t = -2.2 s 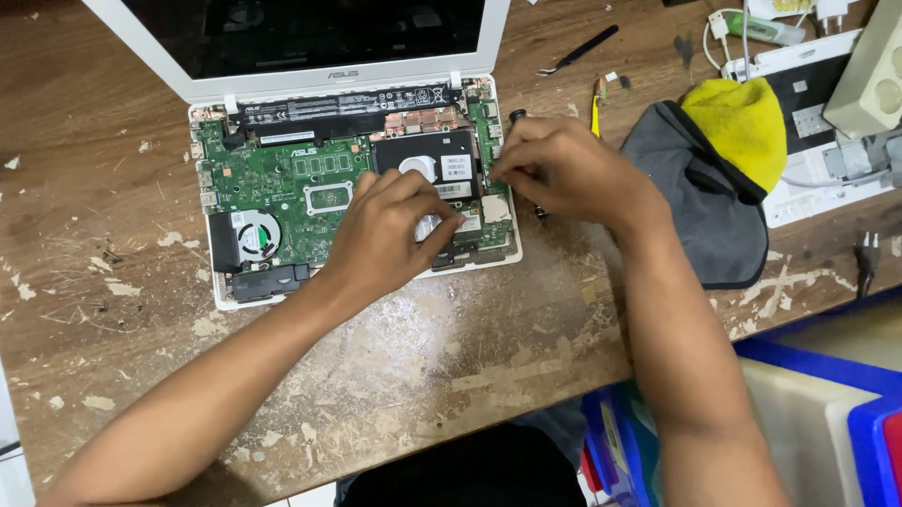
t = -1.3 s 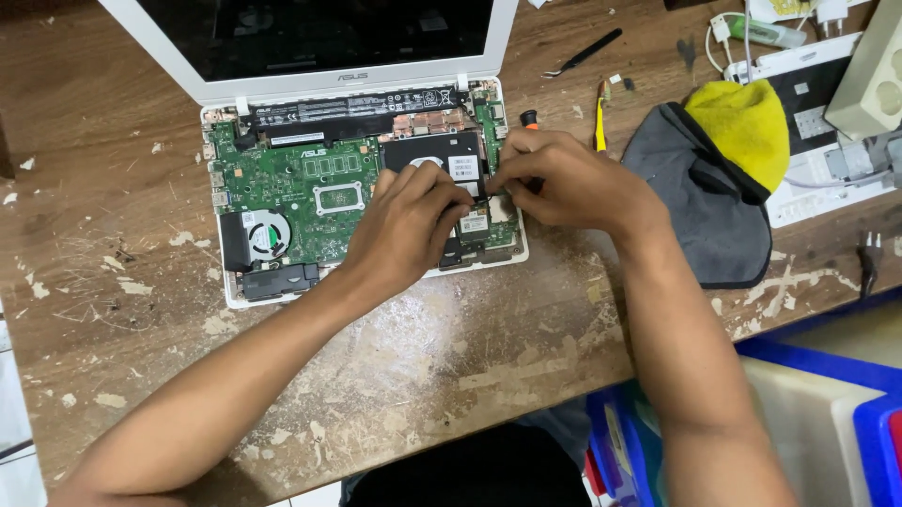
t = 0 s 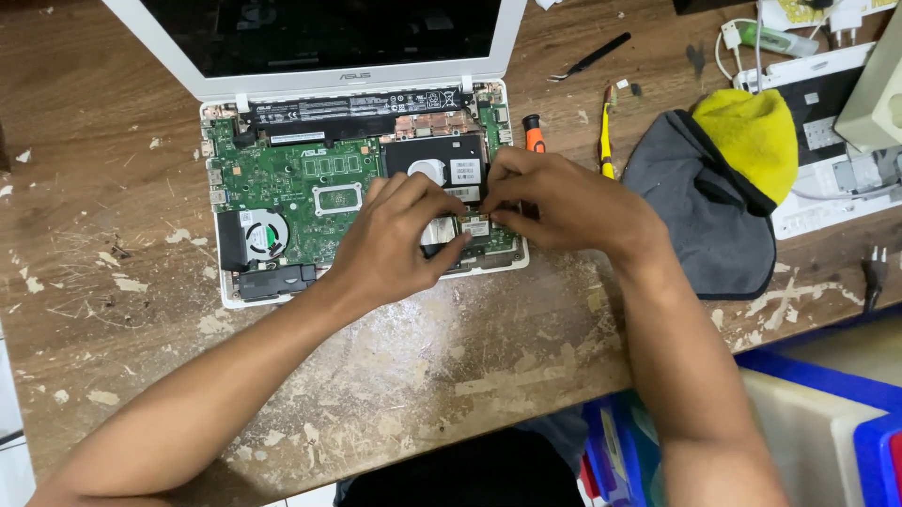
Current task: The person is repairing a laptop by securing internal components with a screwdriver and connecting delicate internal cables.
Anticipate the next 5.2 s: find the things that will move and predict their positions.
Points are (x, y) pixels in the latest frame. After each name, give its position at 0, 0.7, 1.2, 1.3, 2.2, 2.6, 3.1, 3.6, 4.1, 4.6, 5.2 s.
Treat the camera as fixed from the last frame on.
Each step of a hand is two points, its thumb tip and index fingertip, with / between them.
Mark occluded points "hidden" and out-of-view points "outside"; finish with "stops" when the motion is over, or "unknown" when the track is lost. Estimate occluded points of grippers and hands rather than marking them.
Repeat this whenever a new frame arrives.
orange and black screwdriver: (537, 145) (537, 145) (537, 145) (537, 145) (537, 145) (537, 145) (543, 174) (522, 184) (420, 195) outside outside
small wireless card with white label: (475, 225) (476, 226) (476, 226) (477, 226) (478, 225) (475, 215) (478, 280) (480, 297) stops
left hand: (458, 239)/(460, 217) (464, 238)/(460, 226) (465, 231)/(458, 231) (464, 232)/(458, 231) (468, 233)/(464, 220) (465, 218)/(461, 213) (482, 280)/(491, 271) (489, 293)/(480, 281) (485, 290)/(478, 283) (440, 268)/(464, 254) (96, 293)/(91, 260)
right hand: (497, 220)/(490, 219) (510, 217)/(502, 220) (498, 219)/(489, 217) (497, 221)/(490, 218) (496, 216)/(492, 211) (493, 206)/(488, 199) (521, 172)/(562, 158) (523, 175)/(528, 110) (485, 175)/(521, 70) (270, 298)/(292, 288) (175, 254)/(189, 247)

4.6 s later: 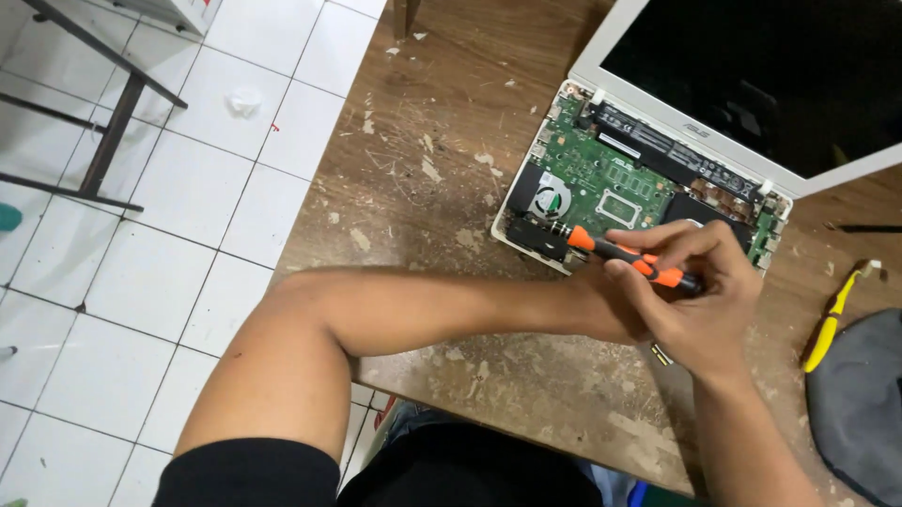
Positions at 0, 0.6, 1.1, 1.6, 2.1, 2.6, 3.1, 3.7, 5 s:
orange and black screwdriver: (620, 255) (478, 146) (467, 140) (438, 158) (433, 165) (647, 221) outside outside outside
left hand: (670, 312)/(695, 314) (419, 163)/(438, 140) (377, 139)/(416, 119) (387, 163)/(399, 162) (406, 157)/(414, 152) (546, 230)/(541, 204) (720, 256)/(729, 256) (769, 269)/(770, 271) (722, 332)/(734, 310)
right hand: (613, 259)/(659, 266) (518, 177)/(542, 180) (506, 179)/(526, 182) (487, 204)/(503, 208) (483, 211)/(497, 217) (623, 248)/(656, 253) (782, 282)/(818, 291) (863, 303)/outside (798, 328)/(884, 311)

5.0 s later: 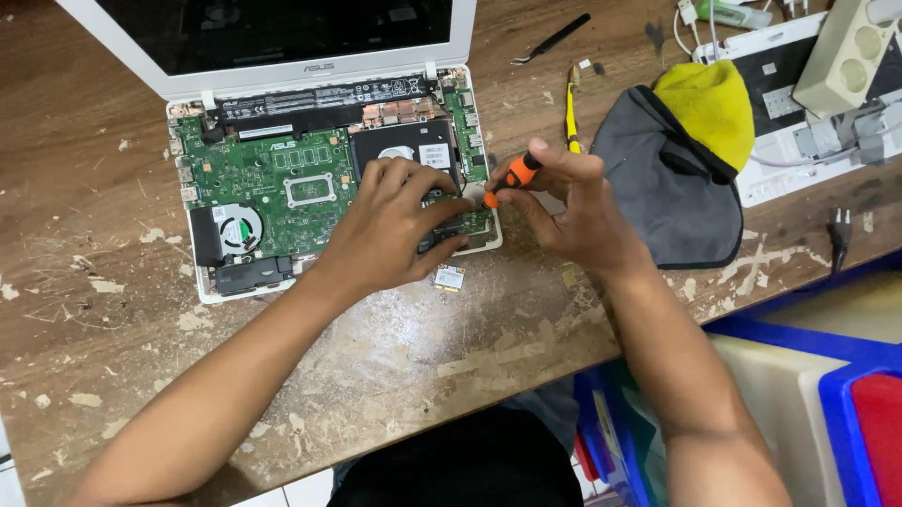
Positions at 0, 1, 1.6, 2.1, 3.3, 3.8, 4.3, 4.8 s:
orange and black screwdriver: (513, 177) (504, 187) (499, 189) (505, 180) (501, 187) (513, 182) (502, 192) (524, 167)
left hand: (462, 240)/(461, 212) (461, 237)/(460, 215) (461, 236)/(458, 216) (460, 237)/(458, 217) (461, 238)/(458, 210) (460, 236)/(459, 206) (461, 237)/(459, 208) (460, 233)/(468, 172)
right hand: (508, 195)/(535, 141) (491, 208)/(510, 163) (483, 214)/(501, 176) (482, 207)/(508, 154) (475, 209)/(498, 163) (500, 201)/(534, 155) (488, 211)/(509, 171) (504, 189)/(550, 131)

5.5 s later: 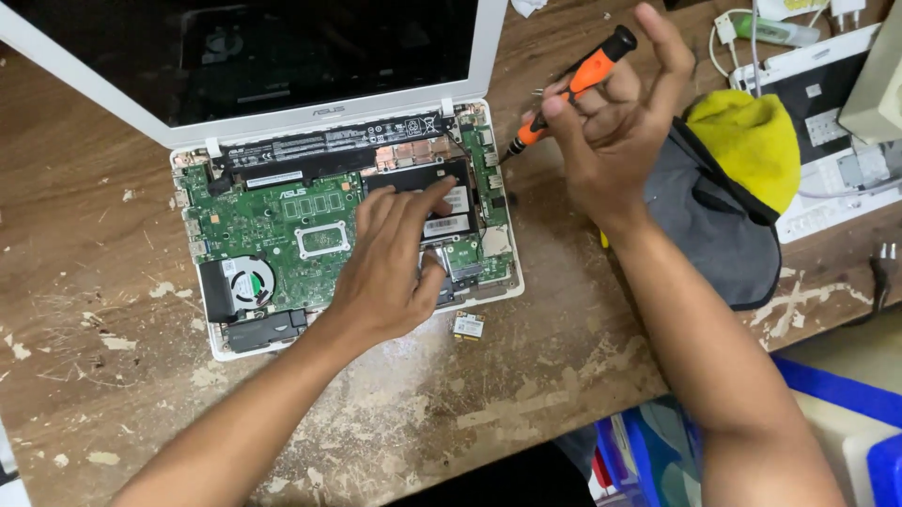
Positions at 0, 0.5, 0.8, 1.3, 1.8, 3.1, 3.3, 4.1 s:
orange and black screwdriver: (567, 96) (577, 84) (577, 88) (568, 103) (529, 164) (499, 214) (495, 213) (503, 218)
left hand: (429, 262)/(450, 190) (454, 275)/(490, 233) (450, 271)/(483, 232) (452, 269)/(482, 231) (451, 266)/(478, 232) (430, 264)/(456, 238) (427, 263)/(459, 241) (447, 262)/(464, 248)
right hand: (549, 95)/(639, 27) (568, 82)/(639, 34) (564, 81)/(636, 43) (547, 104)/(616, 60) (502, 169)/(551, 120) (472, 212)/(502, 164) (472, 210)/(498, 163) (479, 209)/(512, 153)

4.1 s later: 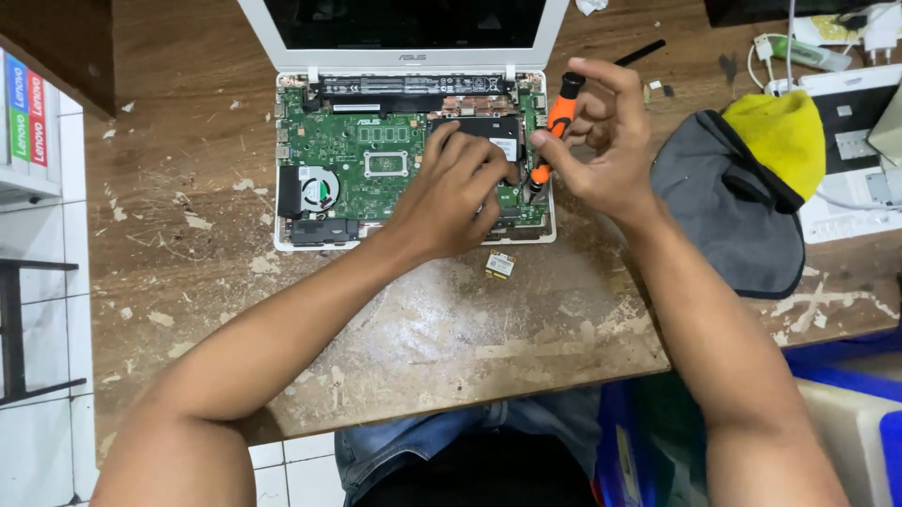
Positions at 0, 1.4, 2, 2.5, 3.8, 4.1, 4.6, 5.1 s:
orange and black screwdriver: (554, 135) (491, 182) (515, 138) (496, 147) (572, 227) (563, 191) stops
left hand: (493, 190)/(511, 177) (435, 236)/(441, 240) (434, 236)/(435, 244) (432, 236)/(431, 250) (444, 244)/(450, 253) (444, 245)/(451, 252) stops
right hand: (534, 128)/(572, 70) (488, 187)/(474, 150) (517, 163)/(499, 155) (497, 179)/(493, 175) (558, 177)/(560, 164) (528, 185)/(522, 174) (527, 200)/(505, 179) (523, 216)/(521, 205)

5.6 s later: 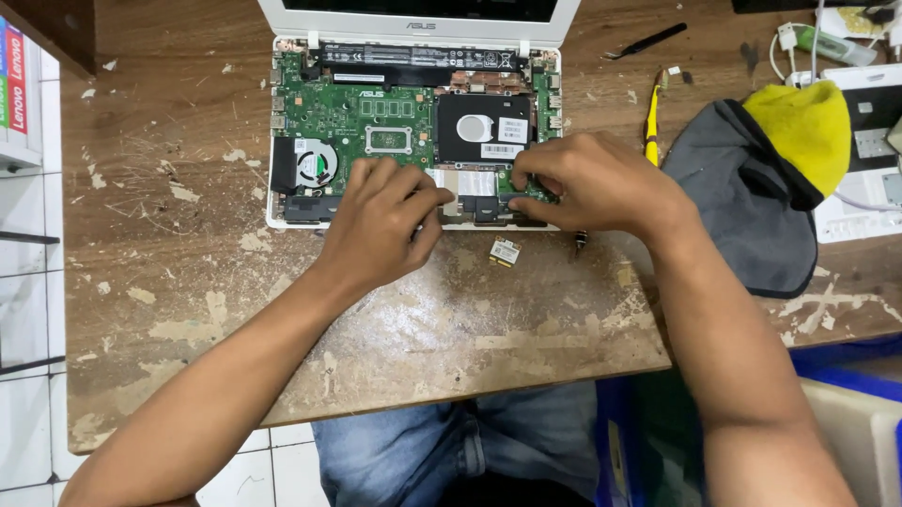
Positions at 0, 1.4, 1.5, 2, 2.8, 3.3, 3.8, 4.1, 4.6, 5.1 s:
white flat ribbon cable: (467, 183) (465, 183) (466, 182) (459, 182) (454, 178) (453, 175) (452, 177) stops
left hand: (434, 208)/(444, 208) (404, 212)/(445, 175) (406, 211)/(444, 177) (403, 201)/(436, 181) (405, 201)/(426, 188) (403, 199)/(425, 182) (404, 195)/(429, 169) (396, 190)/(418, 171) (396, 193)/(420, 182) (398, 194)/(420, 183)
right hand: (525, 204)/(513, 187) (468, 198)/(443, 154) (472, 193)/(453, 158) (461, 198)/(448, 171) (461, 197)/(450, 176) (469, 191)/(456, 181) (471, 193)/(459, 183) (468, 197)/(458, 189) stops

